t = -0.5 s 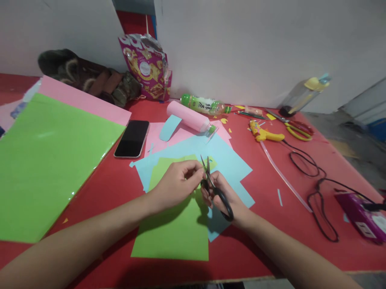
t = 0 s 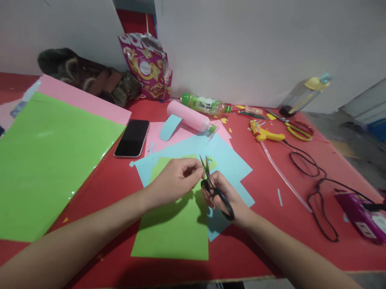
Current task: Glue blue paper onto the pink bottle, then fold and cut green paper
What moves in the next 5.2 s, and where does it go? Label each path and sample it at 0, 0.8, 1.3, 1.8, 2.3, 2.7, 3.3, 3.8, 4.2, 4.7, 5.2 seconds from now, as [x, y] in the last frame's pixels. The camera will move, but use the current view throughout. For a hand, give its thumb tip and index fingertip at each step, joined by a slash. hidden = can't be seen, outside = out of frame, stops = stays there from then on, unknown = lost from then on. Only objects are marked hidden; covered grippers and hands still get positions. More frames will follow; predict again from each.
black-handled scissors: [212, 184] [212, 184] [210, 186] [208, 188] [207, 189] [212, 181] [221, 178] [221, 178] [219, 179] [227, 173] [219, 177]
tiny green paper cutout: [204, 174] [205, 175] [201, 173] [197, 172] [195, 172] [198, 173] [207, 189] [208, 189] [207, 185] [207, 177] [206, 187]
left hand: [202, 171]/[197, 182] [202, 172]/[197, 183] [198, 173]/[194, 183] [192, 175]/[189, 183] [193, 175]/[186, 184] [197, 174]/[191, 184] [202, 187]/[197, 198] [203, 187]/[202, 199] [206, 186]/[203, 192] [206, 176]/[203, 180] [207, 186]/[202, 192]
right hand: [217, 198]/[213, 189] [219, 198]/[214, 189] [215, 201]/[212, 192] [211, 202]/[211, 192] [207, 204]/[212, 191] [220, 191]/[214, 184] [209, 188]/[222, 179] [207, 190]/[223, 178] [207, 191]/[222, 178] [214, 179]/[228, 172] [207, 188]/[222, 176]

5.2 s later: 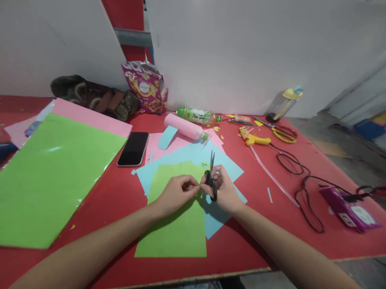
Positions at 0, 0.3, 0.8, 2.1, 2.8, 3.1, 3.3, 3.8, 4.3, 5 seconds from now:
black-handled scissors: [211, 177] [209, 179] [211, 175] [211, 176] [219, 165] [224, 165] [222, 165] [225, 167] [221, 170] [211, 185]
green paper strip: [198, 169] [198, 169] [198, 169] [198, 169] [203, 170] [199, 166] [203, 159] [205, 166] [205, 177] [206, 153]
left hand: [201, 186]/[197, 192] [199, 187]/[196, 193] [195, 181]/[193, 185] [194, 184]/[196, 188] [201, 174]/[197, 171] [202, 164]/[200, 165] [208, 164]/[202, 165] [210, 171]/[203, 171] [198, 174]/[197, 177] [197, 156]/[193, 159]
right hand: [201, 187]/[213, 176] [199, 189]/[211, 178] [204, 183]/[212, 174] [204, 185]/[209, 172] [214, 169]/[219, 162] [215, 167]/[225, 160] [211, 171]/[222, 163] [213, 172]/[223, 162] [211, 177]/[217, 164] [201, 188]/[204, 181]

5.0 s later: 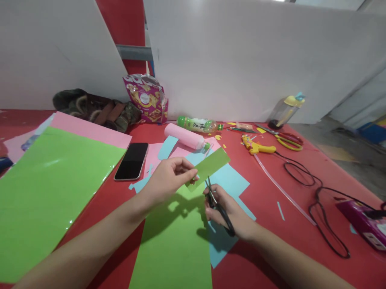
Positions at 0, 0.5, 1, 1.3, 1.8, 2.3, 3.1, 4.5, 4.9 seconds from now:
green paper strip: [208, 168] [210, 171] [209, 174] [207, 174] [209, 176] [206, 175] [208, 178] [209, 181] [209, 181]
left hand: [198, 171]/[194, 174] [201, 176]/[197, 180] [200, 176]/[196, 179] [203, 180]/[198, 190] [204, 182]/[195, 193] [202, 182]/[190, 193] [204, 185]/[192, 196] [204, 186]/[196, 197] [203, 188]/[191, 195]

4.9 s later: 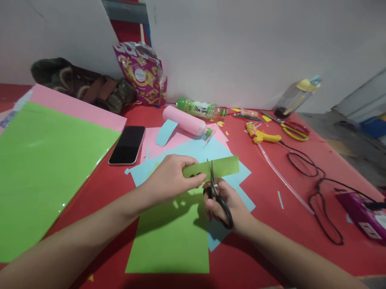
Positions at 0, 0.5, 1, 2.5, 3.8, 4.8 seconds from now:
green paper strip: [212, 169] [213, 170] [214, 166] [217, 166] [209, 167] [205, 168]
left hand: [205, 175]/[192, 182] [201, 169]/[195, 173] [208, 170]/[204, 178] [212, 172]/[210, 177] [207, 174]/[203, 183] [202, 176]/[192, 184]
right hand: [207, 202]/[206, 190] [206, 201]/[205, 191] [208, 202]/[206, 190] [209, 189]/[207, 186] [211, 196]/[207, 186] [207, 201]/[207, 189]

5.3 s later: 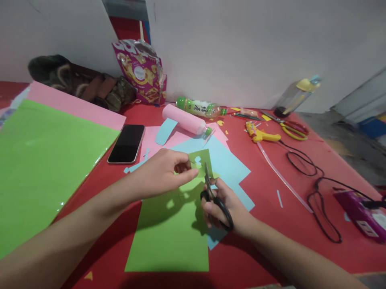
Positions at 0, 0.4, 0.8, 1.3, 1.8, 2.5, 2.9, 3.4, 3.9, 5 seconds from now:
green paper strip: [201, 166] [203, 163] [201, 169] [196, 173] [203, 169] [209, 164] [210, 165] [210, 168] [214, 169] [211, 169]
left hand: [199, 170]/[185, 178] [206, 172]/[197, 182] [198, 176]/[192, 185] [194, 181]/[188, 185] [194, 175]/[187, 178] [205, 175]/[200, 184] [204, 175]/[195, 185] [201, 174]/[197, 180] [206, 177]/[198, 187] [203, 175]/[198, 182]

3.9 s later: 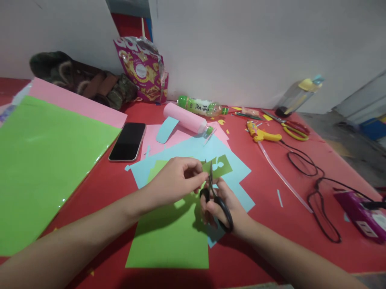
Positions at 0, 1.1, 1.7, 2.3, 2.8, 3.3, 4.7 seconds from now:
green paper strip: [215, 168] [212, 167] [212, 168] [206, 162] [206, 162] [205, 163] [203, 161]
right hand: [209, 204]/[207, 190] [207, 205]/[205, 189] [207, 206]/[204, 197] [206, 207]/[208, 192] stops

